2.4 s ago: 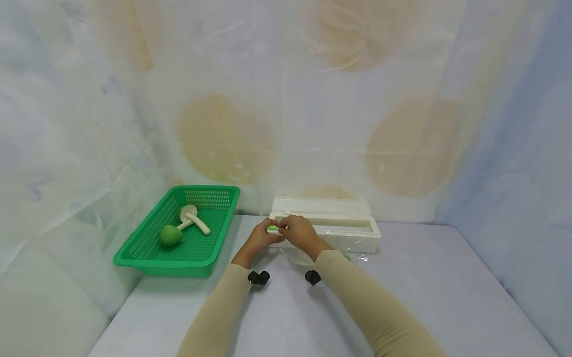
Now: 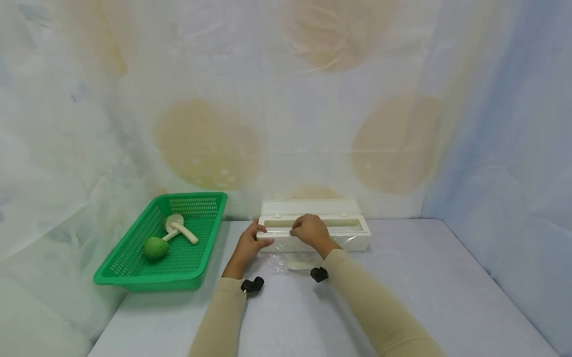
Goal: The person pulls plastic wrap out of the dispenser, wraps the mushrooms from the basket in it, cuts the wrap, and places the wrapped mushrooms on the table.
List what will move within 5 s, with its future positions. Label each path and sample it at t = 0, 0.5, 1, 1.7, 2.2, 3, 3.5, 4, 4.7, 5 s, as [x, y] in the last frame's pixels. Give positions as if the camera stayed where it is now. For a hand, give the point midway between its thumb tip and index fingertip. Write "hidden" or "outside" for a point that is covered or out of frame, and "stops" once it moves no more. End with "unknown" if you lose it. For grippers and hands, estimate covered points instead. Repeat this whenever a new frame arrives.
green-capped mushroom with white stem: [307, 266] [307, 266] [307, 266] [307, 266] [307, 266] [307, 266] [307, 266] [330, 278] [326, 276] [327, 271]
sheet of clear plastic wrap: [298, 256] [298, 256] [298, 256] [298, 256] [313, 257] [331, 266] [331, 270] [327, 281] [325, 279] [327, 273]
left hand: [273, 237] [273, 237] [274, 237] [274, 237] [276, 236] [282, 248] [285, 251] [284, 274] [298, 262] [296, 257]
right hand: [296, 233] [325, 232] [345, 233] [367, 229] [356, 235] [357, 238] [355, 252] [353, 276] [338, 271] [344, 264]

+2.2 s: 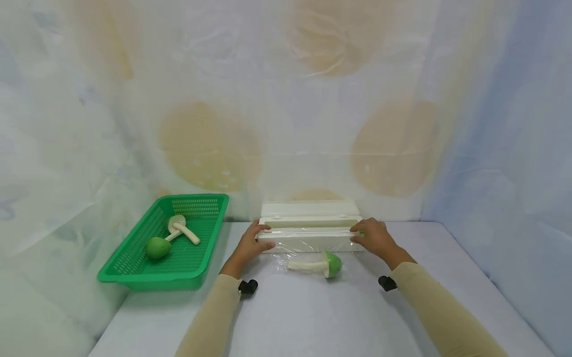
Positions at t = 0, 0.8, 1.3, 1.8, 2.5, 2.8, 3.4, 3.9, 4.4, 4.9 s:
green-capped mushroom with white stem: [318, 266] [318, 266] [318, 266] [324, 274] [320, 271] [321, 267] [322, 264] [323, 263] [325, 266] [332, 259]
sheet of clear plastic wrap: [307, 253] [319, 257] [319, 262] [317, 273] [316, 270] [317, 265] [315, 260] [319, 261] [322, 264] [331, 262]
left hand: [276, 237] [282, 248] [284, 251] [283, 274] [298, 262] [295, 257] [292, 272] [302, 260] [304, 261] [307, 260]
right hand: [355, 236] [355, 239] [354, 253] [351, 277] [337, 271] [342, 264] [346, 269] [344, 264] [339, 255] [342, 235]

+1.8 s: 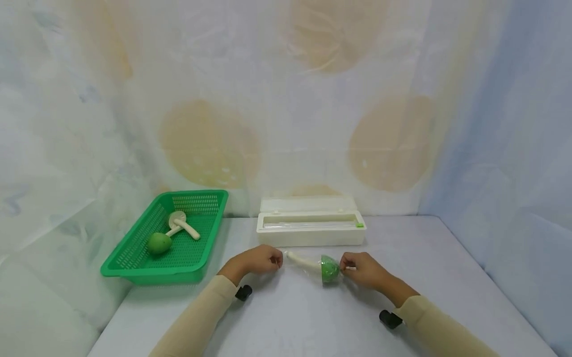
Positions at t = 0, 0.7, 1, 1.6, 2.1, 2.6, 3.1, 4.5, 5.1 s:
green-capped mushroom with white stem: [317, 267] [314, 265] [316, 261] [318, 259] [318, 257] [319, 259] [323, 251] [321, 253] [324, 256]
sheet of clear plastic wrap: [310, 266] [309, 264] [311, 259] [311, 256] [313, 255] [314, 256] [318, 251] [316, 253] [318, 256]
left hand: [282, 269] [296, 257] [293, 252] [290, 267] [300, 255] [302, 256] [305, 255] [304, 254] [309, 266]
right hand: [347, 271] [334, 266] [339, 259] [343, 264] [341, 259] [336, 250] [339, 230] [328, 237] [330, 238]

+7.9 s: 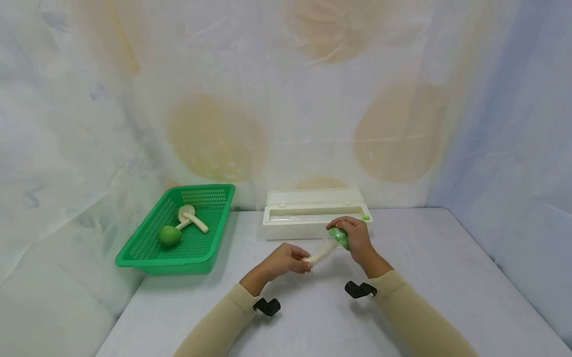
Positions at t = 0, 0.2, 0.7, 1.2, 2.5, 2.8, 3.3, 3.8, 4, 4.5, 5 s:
green-capped mushroom with white stem: [329, 247] [329, 242] [324, 232] [330, 234] [446, 254] [433, 255] stops
sheet of clear plastic wrap: [325, 248] [326, 243] [323, 233] [328, 236] [447, 258] [435, 260] stops
small green slide cutter: [366, 217] [366, 217] [366, 217] [366, 217] [366, 217] [366, 217] [366, 217] [359, 217] [339, 218] [281, 219] [266, 220]
left hand: [316, 264] [317, 263] [320, 259] [320, 257] [271, 221] stops
right hand: [337, 223] [344, 213] [341, 215] [347, 213] [455, 233] [450, 231] [386, 214] [363, 221] [342, 222] [287, 222] [276, 222]

